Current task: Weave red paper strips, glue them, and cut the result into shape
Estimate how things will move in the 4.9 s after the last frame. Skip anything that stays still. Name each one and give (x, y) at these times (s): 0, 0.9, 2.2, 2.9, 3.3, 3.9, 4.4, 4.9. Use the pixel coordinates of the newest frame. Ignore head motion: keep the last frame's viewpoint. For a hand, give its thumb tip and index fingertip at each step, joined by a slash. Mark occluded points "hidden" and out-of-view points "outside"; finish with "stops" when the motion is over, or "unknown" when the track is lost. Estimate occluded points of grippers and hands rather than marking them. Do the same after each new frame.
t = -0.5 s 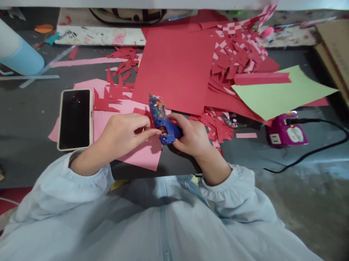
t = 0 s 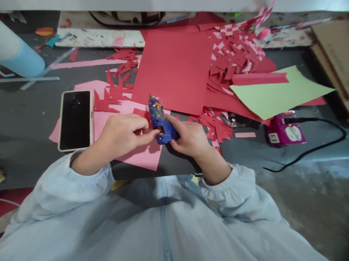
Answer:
blue hot glue gun: (160, 122) (158, 124) (185, 105) (189, 104) (190, 104) (190, 104) (190, 103) (202, 97)
woven red paper strips: (142, 115) (142, 115) (148, 121) stops
left hand: (154, 129)/(140, 139) (153, 131)/(142, 143) (134, 128)/(138, 129) (131, 127)/(137, 128) (131, 125)/(138, 125) (132, 124)/(140, 117) (134, 123)/(142, 113) (135, 125)/(144, 117)
right hand: (170, 134)/(161, 116) (167, 136)/(160, 118) (177, 118)/(177, 112) (178, 119)/(177, 111) (178, 120)/(177, 111) (178, 119)/(176, 110) (178, 118)/(176, 110) (180, 113)/(178, 108)

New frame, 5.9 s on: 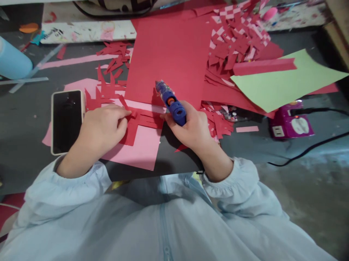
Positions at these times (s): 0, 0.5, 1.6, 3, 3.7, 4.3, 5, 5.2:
blue hot glue gun: (172, 103) (185, 99) (179, 107) (190, 99) (189, 103) (171, 124) (159, 138) (161, 139)
left hand: (122, 117)/(129, 115) (123, 119)/(130, 116) (134, 125)/(130, 119) (133, 126)/(131, 119) (134, 125)/(131, 120) (133, 125)/(131, 123) (130, 123)/(131, 125) (129, 124)/(131, 126)
right hand: (167, 117)/(169, 109) (167, 115)/(169, 110) (168, 120)/(175, 131) (191, 112)/(197, 126) (185, 120)/(193, 131) (162, 141)/(177, 151) (167, 148)/(171, 149) (167, 149)/(173, 151)

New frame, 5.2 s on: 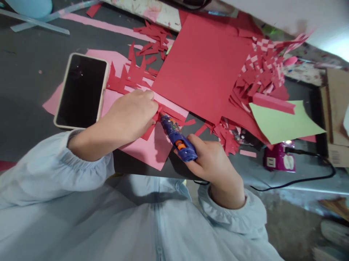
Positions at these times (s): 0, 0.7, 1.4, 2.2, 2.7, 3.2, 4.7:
blue hot glue gun: (178, 139) (215, 125) (207, 119) (178, 115) (177, 114) (175, 115) (194, 124)
left hand: (150, 114)/(147, 117) (150, 116)/(147, 119) (160, 110)/(151, 108) (168, 123)/(149, 110) (165, 121)/(147, 110) (166, 121)/(147, 110) (146, 111)/(150, 109)
right hand: (182, 150)/(188, 153) (199, 139)/(203, 152) (193, 129)/(193, 128) (186, 128)/(183, 113) (184, 130)/(179, 112) (182, 131)/(178, 114) (184, 139)/(191, 147)

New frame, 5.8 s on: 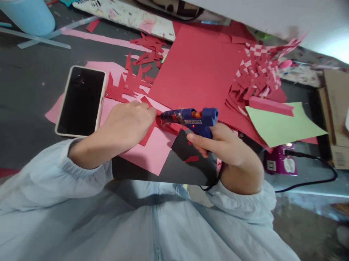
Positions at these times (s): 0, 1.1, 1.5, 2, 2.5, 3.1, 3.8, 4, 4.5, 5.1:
blue hot glue gun: (192, 120) (191, 122) (193, 121) (192, 120) (192, 122) (193, 120) (193, 124) (202, 120) (189, 114) (175, 116)
left hand: (141, 119)/(144, 122) (140, 121)/(146, 120) (146, 119)/(148, 114) (151, 110)/(145, 110) (147, 108)/(141, 109) (147, 108)/(141, 109) (148, 109)/(142, 109) (147, 110)/(142, 110) (155, 113)/(144, 112) (164, 124)/(147, 112)
right hand: (184, 137)/(204, 153) (184, 136)/(204, 151) (186, 135)/(206, 151) (185, 136)/(201, 144) (185, 136)/(198, 145) (184, 137)/(201, 145) (186, 138)/(202, 148) (193, 135)/(199, 144) (190, 129)/(190, 114) (185, 129)/(180, 116)

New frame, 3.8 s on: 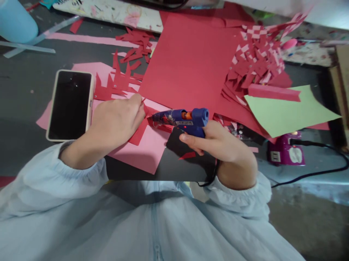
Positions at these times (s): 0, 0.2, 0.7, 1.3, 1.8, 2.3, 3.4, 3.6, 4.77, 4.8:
blue hot glue gun: (183, 120) (192, 116) (181, 110) (168, 113) (166, 114) (165, 115) (166, 114) (166, 114) (185, 120) (184, 121)
left hand: (137, 108)/(133, 109) (137, 110)/(133, 110) (144, 112)/(135, 111) (155, 123)/(138, 112) (154, 125)/(136, 115) (153, 124)/(137, 114) (139, 111)/(135, 114) (141, 114)/(136, 113) (139, 114)/(134, 116) (139, 115)/(134, 116)
right hand: (176, 137)/(195, 145) (183, 132)/(193, 141) (183, 125)/(182, 110) (178, 126)/(173, 113) (176, 127)/(170, 111) (177, 127)/(169, 112) (179, 126)/(174, 111) (178, 126)/(173, 113) (178, 136)/(179, 134) (178, 136)/(178, 134)

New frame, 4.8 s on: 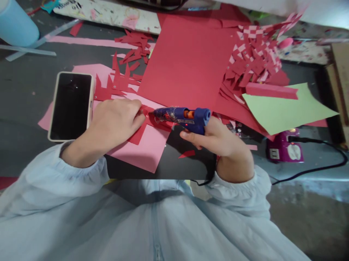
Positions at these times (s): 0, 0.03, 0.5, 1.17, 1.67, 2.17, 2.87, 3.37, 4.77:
blue hot glue gun: (184, 119) (183, 120) (182, 121) (180, 120) (209, 96) (200, 99) (196, 98) (194, 95) (186, 98)
left hand: (139, 114)/(134, 116) (139, 114)/(134, 116) (140, 114)/(135, 116) (139, 114)/(134, 116) (140, 122)/(137, 123) (141, 123)/(142, 121) (138, 128)/(149, 119) (134, 121)/(141, 115) (139, 115)/(150, 103)
right hand: (178, 134)/(178, 133) (177, 135)/(177, 133) (176, 137)/(175, 134) (175, 136)/(173, 132) (188, 115)/(200, 125) (182, 117)/(192, 120) (180, 116)/(188, 119) (179, 112)/(183, 112) (176, 114)/(179, 104)

